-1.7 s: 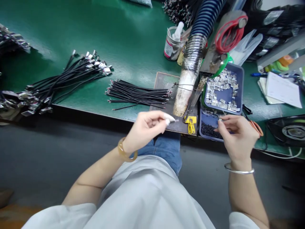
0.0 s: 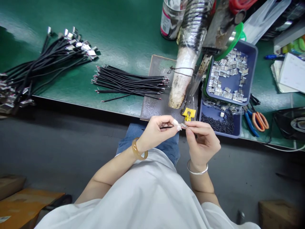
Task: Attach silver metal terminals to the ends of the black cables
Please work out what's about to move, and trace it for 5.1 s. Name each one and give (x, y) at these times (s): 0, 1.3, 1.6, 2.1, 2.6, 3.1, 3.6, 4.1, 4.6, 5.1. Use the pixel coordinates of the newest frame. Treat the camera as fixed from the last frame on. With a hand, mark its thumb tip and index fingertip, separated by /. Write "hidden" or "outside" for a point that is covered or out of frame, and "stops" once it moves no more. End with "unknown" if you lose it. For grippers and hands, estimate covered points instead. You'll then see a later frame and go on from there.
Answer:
black cable: (162, 128) (162, 123) (163, 119) (162, 118) (164, 122) (164, 118) (163, 118) stops
silver metal terminal: (183, 126) (183, 119) (182, 116) (181, 116) (184, 119) (184, 115) (183, 116) stops
left hand: (183, 130)/(179, 130) (179, 123)/(178, 125) (179, 118)/(177, 123) (179, 117)/(177, 122) (179, 120)/(181, 124) (180, 117)/(183, 118) (179, 118)/(181, 120) (178, 120)/(180, 122) (177, 119)/(180, 120) (178, 117)/(181, 119)
right hand: (189, 129)/(190, 130) (186, 126)/(187, 127) (183, 124)/(183, 127) (182, 124)/(182, 127) (186, 122)/(186, 123) (185, 121)/(185, 123) (184, 121)/(184, 124) (184, 124)/(183, 126) (184, 121)/(184, 125) (183, 122)/(183, 125)

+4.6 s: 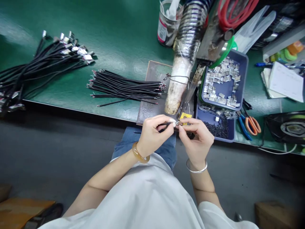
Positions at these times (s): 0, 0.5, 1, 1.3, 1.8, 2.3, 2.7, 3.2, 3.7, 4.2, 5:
black cable: (159, 127) (158, 125) (158, 133) (153, 135) (156, 149) (160, 134) (151, 134) (149, 135) (156, 139) (157, 129) (159, 127)
silver metal terminal: (179, 123) (179, 123) (184, 125) (182, 128) (185, 169) (181, 126) (182, 127) (182, 128) (183, 134) (181, 126) (181, 121)
left hand: (173, 124)/(177, 126) (174, 122)/(177, 124) (174, 130)/(175, 131) (175, 136)/(175, 139) (184, 168)/(176, 164) (176, 132)/(171, 135) (174, 132)/(172, 138) (174, 132)/(173, 139) (179, 136)/(181, 139) (176, 128)/(176, 131) (174, 123)/(178, 125)
right hand: (180, 127)/(181, 130) (179, 127)/(179, 130) (194, 130)/(194, 130) (180, 135)/(180, 139) (205, 112)/(205, 114) (193, 133)/(194, 133) (184, 130)/(180, 134) (181, 131)/(179, 136) (186, 133)/(185, 130) (182, 131)/(182, 132) (181, 125)/(181, 127)

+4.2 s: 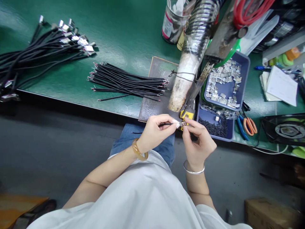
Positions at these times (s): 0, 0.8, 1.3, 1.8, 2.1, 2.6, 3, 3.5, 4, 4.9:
black cable: (160, 126) (161, 124) (161, 123) (163, 123) (162, 124) (165, 150) (167, 152) (161, 144) (154, 135) (154, 132)
thin solder wire: hidden hidden hidden hidden hidden (197, 129) (192, 128) (187, 127) (188, 125) (187, 128)
left hand: (179, 125)/(178, 129) (177, 120)/(180, 122) (176, 121)/(179, 125) (177, 121)/(180, 124) (176, 122)/(177, 125) (167, 171)/(165, 175) (165, 172)/(163, 176) (172, 142)/(173, 137) (171, 134)/(173, 134) (171, 130)/(166, 133)
right hand: (185, 129)/(185, 129) (184, 123)/(184, 124) (183, 125)/(184, 126) (184, 122)/(183, 124) (182, 125)/(181, 127) (190, 155)/(185, 148) (174, 135)/(174, 131) (179, 138)/(177, 136) (184, 135)/(181, 130) (174, 138)/(171, 130)

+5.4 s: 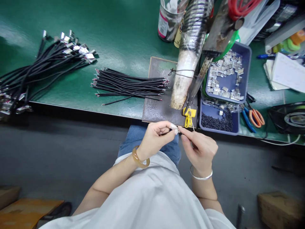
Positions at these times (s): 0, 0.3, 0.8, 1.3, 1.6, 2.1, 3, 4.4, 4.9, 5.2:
black cable: (161, 134) (162, 136) (174, 150) (174, 149) (174, 151) (163, 128) (164, 125) (166, 120) stops
silver metal terminal: hidden hidden hidden hidden (246, 77) (235, 76) (184, 120) (185, 115) stops
thin solder wire: (193, 125) (203, 119) (202, 84) hidden hidden hidden hidden (200, 103) stops
left hand: (182, 132)/(177, 132) (178, 137)/(176, 139) (189, 158)/(188, 161) (189, 154)/(184, 156) (190, 156)/(185, 158) (184, 128)/(180, 128) (186, 122)/(181, 126) (184, 118)/(181, 122) stops
right hand: (183, 136)/(178, 128) (209, 139)/(219, 127) (227, 110)/(229, 115) (239, 109)/(239, 116) (244, 74)/(247, 78) (233, 74)/(236, 79) (187, 127)/(189, 129) (187, 122)/(187, 123) stops

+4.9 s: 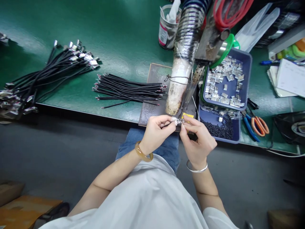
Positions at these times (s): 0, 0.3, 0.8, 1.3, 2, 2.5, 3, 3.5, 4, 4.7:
black cable: (161, 125) (161, 126) (161, 126) (162, 128) (161, 128) (160, 135) (161, 136) (159, 130) (160, 128) (161, 127)
silver metal terminal: (180, 121) (180, 122) (181, 121) (180, 123) (180, 125) (181, 131) (181, 134) (181, 127) (177, 124) (180, 122)
thin solder wire: (196, 108) (195, 109) (193, 110) (194, 109) (193, 111) (192, 114) (196, 116) (194, 114) hidden hidden
left hand: (178, 124)/(177, 128) (178, 124)/(176, 129) (178, 124)/(177, 129) (177, 126)/(178, 130) (176, 128)/(178, 130) (176, 136)/(177, 138) (178, 136)/(180, 138) (177, 128)/(175, 133) (174, 124)/(173, 131) (175, 124)/(175, 130)
right hand: (182, 127)/(182, 129) (182, 128)/(182, 130) (181, 127)/(181, 128) (182, 128)/(183, 131) (183, 129)/(183, 131) (186, 131)/(184, 133) (183, 136)/(180, 135) (188, 133)/(188, 133) (181, 129)/(179, 129) (183, 127)/(181, 128)

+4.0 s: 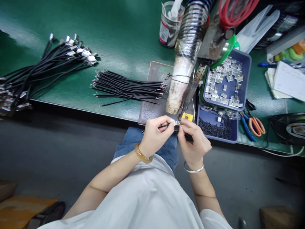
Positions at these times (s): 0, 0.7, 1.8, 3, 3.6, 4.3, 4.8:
black cable: (160, 127) (160, 126) (159, 125) (99, 103) hidden hidden hidden
black cable: hidden hidden hidden hidden hidden (69, 44) (151, 130)
silver metal terminal: (177, 123) (180, 122) (179, 122) (121, 96) hidden hidden hidden
silver metal terminal: hidden hidden hidden hidden hidden (180, 141) (209, 130)
left hand: (174, 124)/(173, 130) (176, 123)/(175, 130) (174, 124)/(177, 127) (118, 98)/(119, 96) (151, 103)/(151, 104) (91, 11)/outside (169, 129)/(170, 128)

